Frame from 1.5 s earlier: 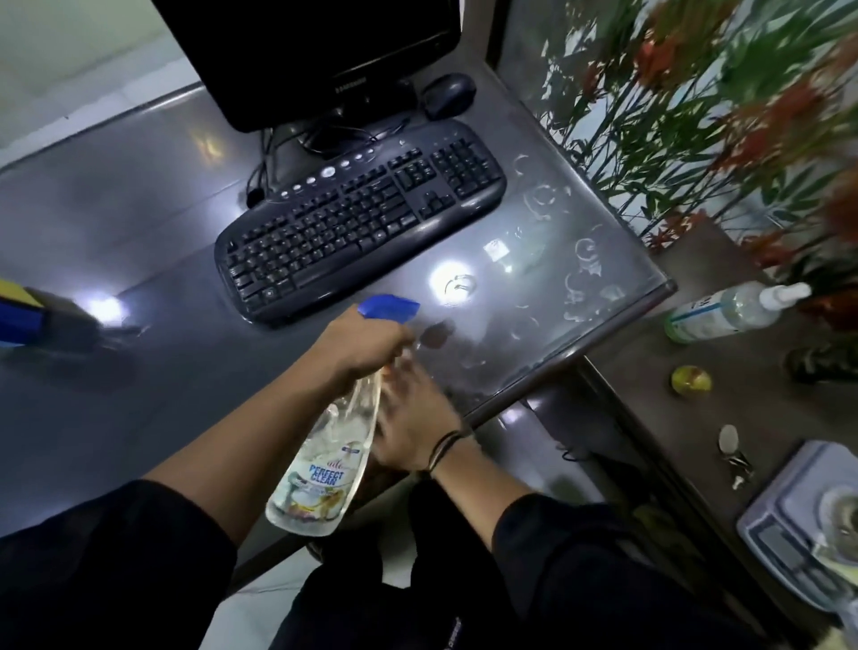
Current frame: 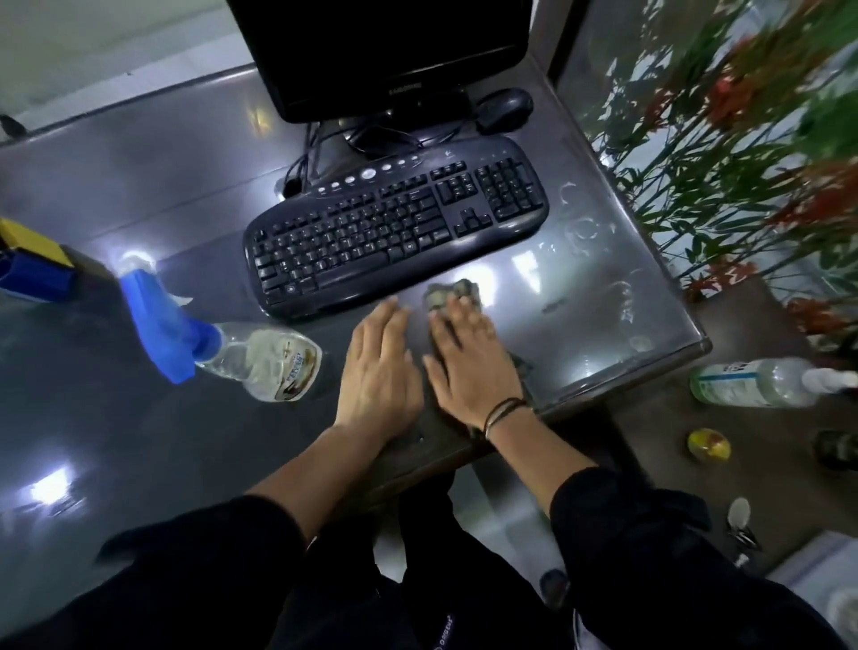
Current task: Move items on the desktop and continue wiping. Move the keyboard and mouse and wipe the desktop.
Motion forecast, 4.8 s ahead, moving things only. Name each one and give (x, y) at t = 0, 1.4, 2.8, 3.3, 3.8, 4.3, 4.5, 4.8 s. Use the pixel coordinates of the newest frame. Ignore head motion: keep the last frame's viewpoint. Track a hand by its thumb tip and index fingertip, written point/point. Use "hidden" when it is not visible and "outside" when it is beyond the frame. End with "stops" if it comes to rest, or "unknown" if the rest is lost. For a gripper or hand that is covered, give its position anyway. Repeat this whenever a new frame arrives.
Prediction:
clear spray bottle with blue nozzle: (235, 351) (235, 351) (235, 351) (243, 350) (10, 518) stops
olive patterned cloth: (463, 335) (579, 222) (416, 348) (421, 351) (415, 357) (434, 371) stops
left hand: (403, 360)/(397, 316) (445, 341)/(431, 304) (345, 400)/(336, 396) (296, 371)/(264, 371) (104, 492)/(78, 516) (238, 433)/(217, 446) (285, 337)/(267, 332) (247, 296)/(263, 292)
right hand: (430, 351)/(441, 307) (564, 208)/(563, 177) (397, 383)/(383, 339) (392, 392)/(378, 348) (392, 378)/(388, 346) (479, 240)/(482, 224) (503, 203)/(532, 193) (530, 167)/(535, 199)

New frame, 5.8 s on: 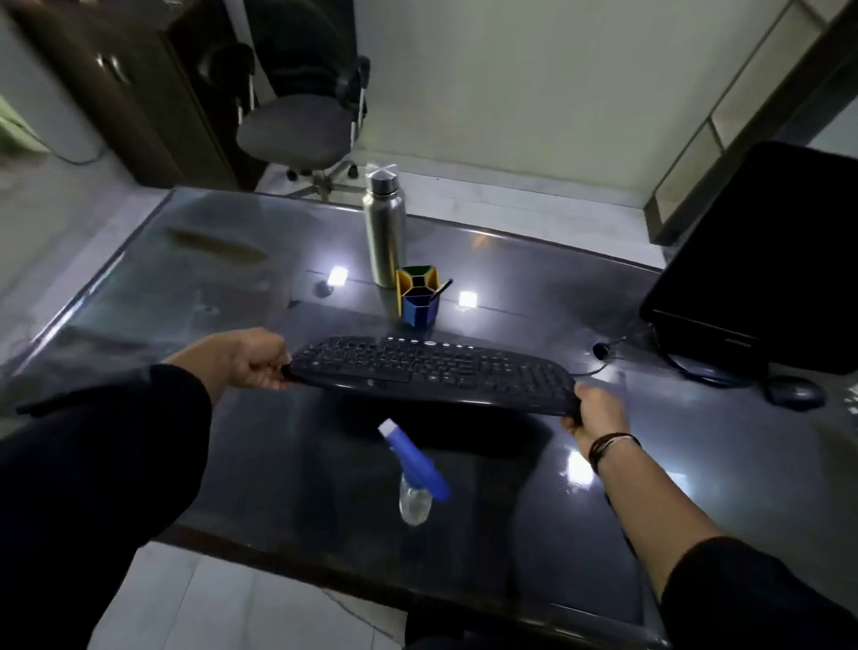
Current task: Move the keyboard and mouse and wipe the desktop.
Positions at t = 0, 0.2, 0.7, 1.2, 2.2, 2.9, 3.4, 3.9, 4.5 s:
olive patterned cloth: (653, 563) (653, 563) (653, 563) (653, 563) (653, 563) (653, 563) (653, 563) (652, 559) (545, 437)
black keyboard: (432, 373) (380, 382) (372, 391) stops
black wired mouse: (795, 393) (795, 393) (795, 393) (795, 393) (780, 389) (637, 377) (489, 313) (494, 323) (494, 323)
left hand: (278, 369)/(291, 366) (232, 395)/(242, 389) (238, 417)/(241, 403) (338, 320)/(349, 316) (764, 426)/(770, 425) (582, 418)/(583, 415) (505, 408)/(502, 400) (517, 469)/(520, 458) (458, 504)/(385, 519)
right hand: (576, 392)/(576, 392) (522, 390)/(517, 394) (508, 424)/(492, 419) (543, 378)/(533, 375) (818, 421)/(831, 379) (639, 389)/(656, 395) (483, 319)/(502, 311) (651, 536)/(651, 492) (540, 451)/(545, 409)

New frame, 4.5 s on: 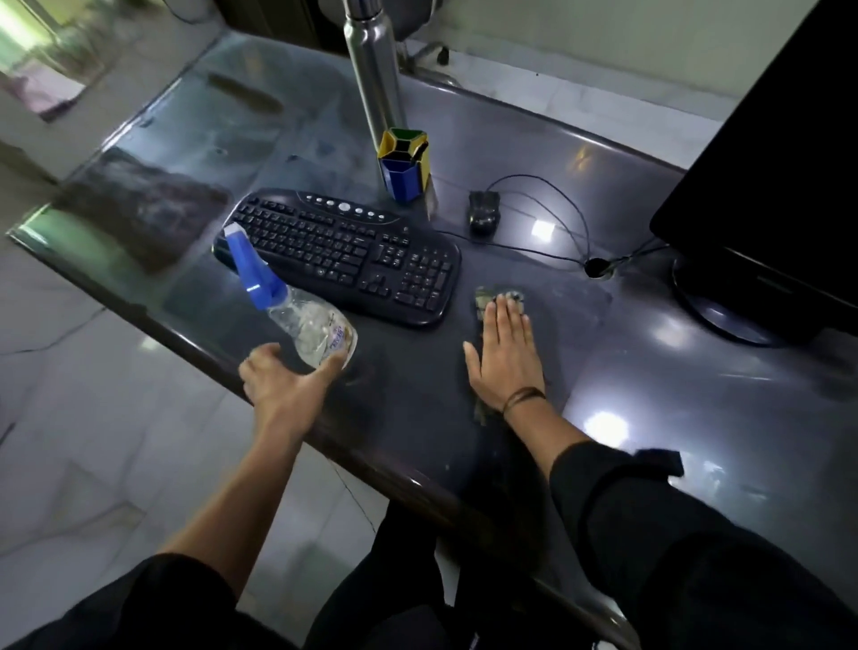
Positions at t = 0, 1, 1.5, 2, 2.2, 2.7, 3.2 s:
clear spray bottle with blue nozzle: (298, 315) (467, 345) (430, 324) (366, 320) (363, 325) (349, 329) (349, 329)
olive patterned cloth: (496, 342) (576, 429) (620, 383) (491, 386) (539, 316) (610, 369) (789, 436)
left hand: (342, 353)/(281, 349) (578, 338)/(545, 335) (519, 265)/(505, 264) (365, 242)/(357, 262) (379, 281)/(361, 293) (463, 393)/(450, 392) (622, 370)/(617, 349)
right hand: (471, 345)/(497, 308) (577, 428)/(593, 395) (624, 391)/(640, 355) (479, 392)/(475, 357) (518, 314)/(529, 286) (581, 368)/(592, 337) (776, 402)/(815, 386)

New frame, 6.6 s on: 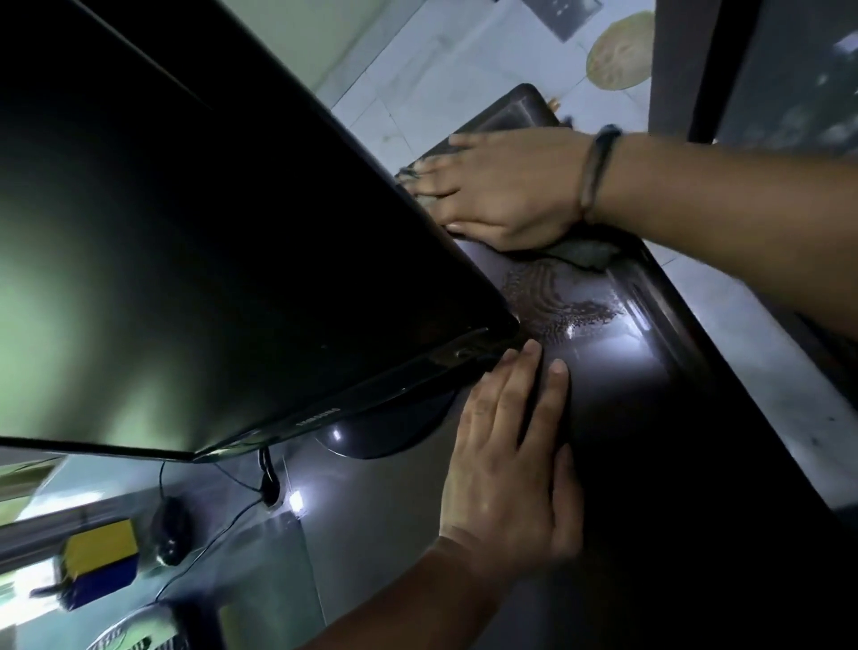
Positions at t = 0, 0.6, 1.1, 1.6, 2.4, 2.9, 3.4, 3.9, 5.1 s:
olive patterned cloth: hidden (547, 159) (693, 349) (527, 586) (353, 575) (284, 555) (242, 505) (309, 550) (212, 508)
left hand: (564, 450)/(553, 364) (565, 447)/(555, 364) (569, 448)/(550, 364) (398, 624)/(406, 556) (227, 619)/(220, 583) (165, 545)/(160, 493) (237, 643)/(226, 595) stops

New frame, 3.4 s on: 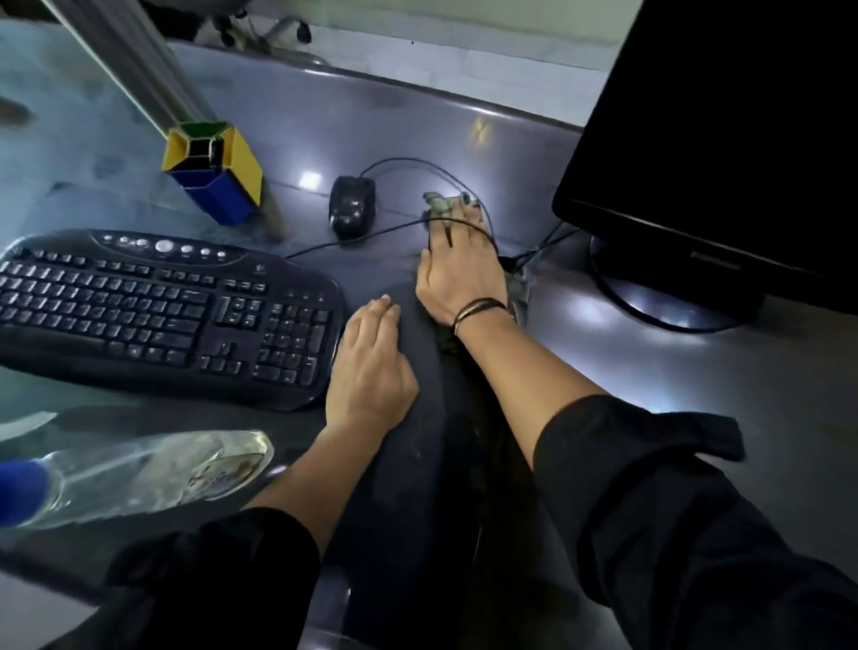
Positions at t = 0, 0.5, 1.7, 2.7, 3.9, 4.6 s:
olive patterned cloth: (469, 261) (560, 334) (512, 242) (411, 163) (472, 201) (430, 524)
left hand: (386, 355)/(387, 314) (385, 353)/(383, 309) (388, 355)/(384, 312) (388, 354)/(385, 311) (390, 356)/(385, 311) (331, 517)/(345, 463)
right hand: (430, 255)/(442, 219) (538, 322)/(546, 277) (514, 271)/(498, 208) (398, 153)/(398, 127) (473, 177)/(460, 137) (387, 555)/(363, 490)

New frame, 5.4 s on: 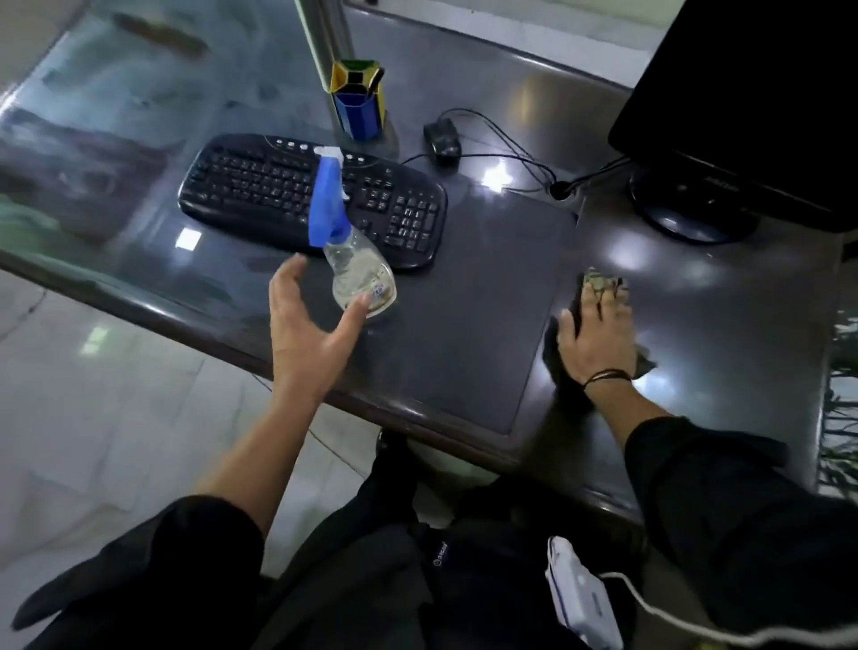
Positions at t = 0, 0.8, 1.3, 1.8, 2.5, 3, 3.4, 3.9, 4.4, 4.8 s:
clear spray bottle with blue nozzle: (349, 252) (184, 428) (149, 398) outside outside outside outside outside outside outside
olive patterned cloth: (601, 322) (438, 364) (370, 326) (135, 270) (53, 227) (113, 163) (29, 143) (34, 93) (4, 79) (58, 83)
left hand: (366, 293)/(309, 257) (212, 325)/(202, 345) (179, 317)/(181, 298) (51, 309)/(59, 304) outside outside outside outside outside outside
right hand: (559, 315)/(584, 291) (413, 377)/(411, 336) (338, 336)/(362, 300) (97, 286)/(116, 250) outside/(30, 208) (85, 180)/(103, 145) outside/(21, 125) outside/(34, 79) outside (24, 79)/(67, 64)

